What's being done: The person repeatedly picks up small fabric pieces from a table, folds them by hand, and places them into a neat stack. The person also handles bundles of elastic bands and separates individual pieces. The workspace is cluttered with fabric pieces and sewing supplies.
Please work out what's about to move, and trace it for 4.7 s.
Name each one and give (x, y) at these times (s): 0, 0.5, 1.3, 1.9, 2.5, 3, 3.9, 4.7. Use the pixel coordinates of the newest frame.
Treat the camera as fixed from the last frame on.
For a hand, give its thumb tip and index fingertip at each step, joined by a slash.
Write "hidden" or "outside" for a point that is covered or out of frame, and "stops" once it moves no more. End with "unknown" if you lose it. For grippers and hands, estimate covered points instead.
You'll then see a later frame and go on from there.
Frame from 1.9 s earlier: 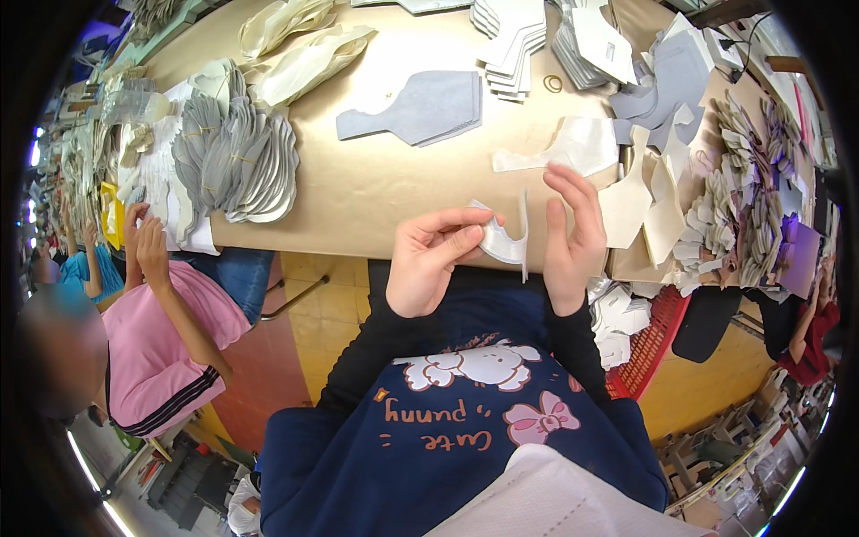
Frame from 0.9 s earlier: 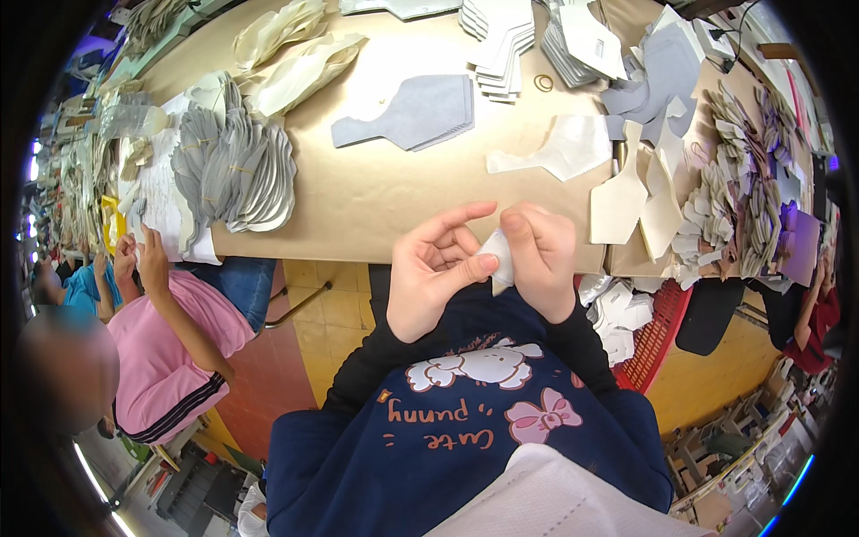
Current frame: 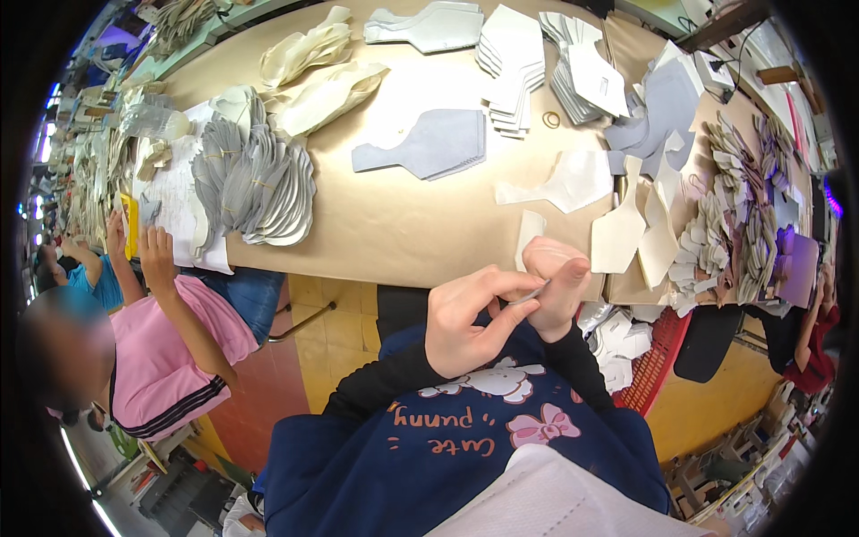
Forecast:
grey fabric piece with white lining: (529, 291) (501, 261) (432, 27) (430, 28) (433, 30) (433, 25) (436, 25) (431, 49)
left hand: (531, 305)/(527, 281) (502, 260)/(508, 235) (379, 50)/(384, 20) (372, 63)/(378, 56) (363, 58)/(379, 56) (366, 61)/(375, 53) (372, 56)/(391, 45) (395, 72)/(398, 47)
right hand: (580, 266)/(545, 285) (525, 235)/(518, 239) (480, 253)/(478, 243) (477, 256)/(474, 249) stops

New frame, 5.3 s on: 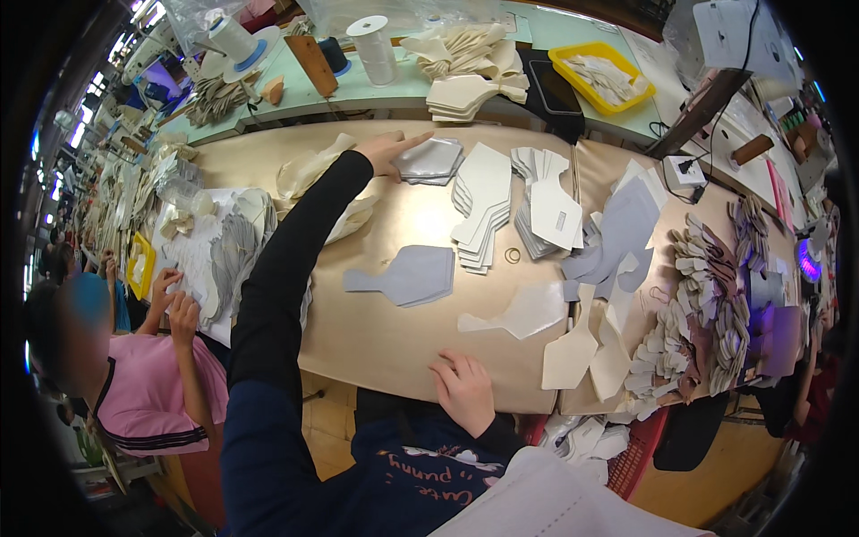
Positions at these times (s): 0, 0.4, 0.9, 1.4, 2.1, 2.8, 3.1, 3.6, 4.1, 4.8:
translucent white lining piece: (529, 310) (529, 310) (529, 310) (524, 313) (503, 318) (500, 337) (514, 358) (474, 377) (454, 381) (461, 349)
grey fabric piece: (413, 275) (413, 275) (413, 275) (413, 275) (418, 271) (451, 348) (473, 349) (474, 342) stops
left hand: (394, 183)/(430, 133) (446, 157)/(441, 135) (453, 164)/(449, 127) (465, 335)/(474, 320) (398, 286)/(389, 267) (428, 349)/(429, 336) (449, 347)/(452, 334) (465, 368)/(464, 350) (445, 349)/(448, 347) (456, 370)/(439, 371)
right hand: (439, 375)/(436, 366) (438, 374)/(436, 366) (438, 372)/(437, 365) (536, 330)/(538, 311) (505, 327)/(501, 313) (504, 335)/(506, 328) (524, 341)/(525, 337) (476, 365)/(474, 350) (469, 371)/(463, 363) (454, 369)/(450, 367)

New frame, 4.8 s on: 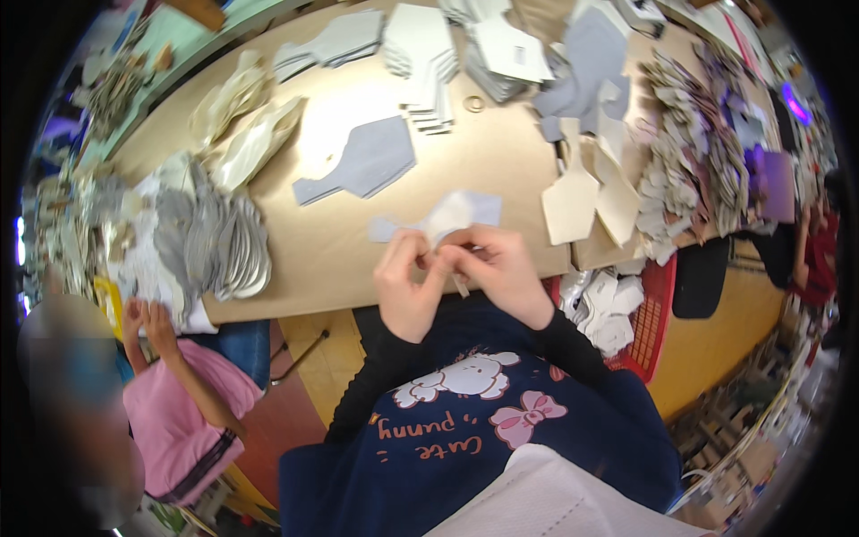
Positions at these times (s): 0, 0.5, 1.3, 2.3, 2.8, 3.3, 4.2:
translucent white lining piece: (448, 226) (463, 240) (337, 263) (471, 235) (512, 238) (480, 263) (463, 245)
grey fabric piece: (467, 212) (467, 212) (467, 212) (467, 212) (467, 212) (462, 214) (462, 238)
left hand: (451, 250)/(431, 259) (443, 250)/(434, 254) (325, 241)/(340, 231) (461, 247)/(400, 171) (455, 274)/(438, 233) (389, 259)/(386, 241) (389, 265)/(390, 246)
right hand: (448, 250)/(443, 249) (517, 220)/(525, 213) (637, 262)/(640, 261) (708, 266)/(718, 259) (504, 234)/(503, 235) (431, 240)/(439, 248) (410, 236)/(424, 237)

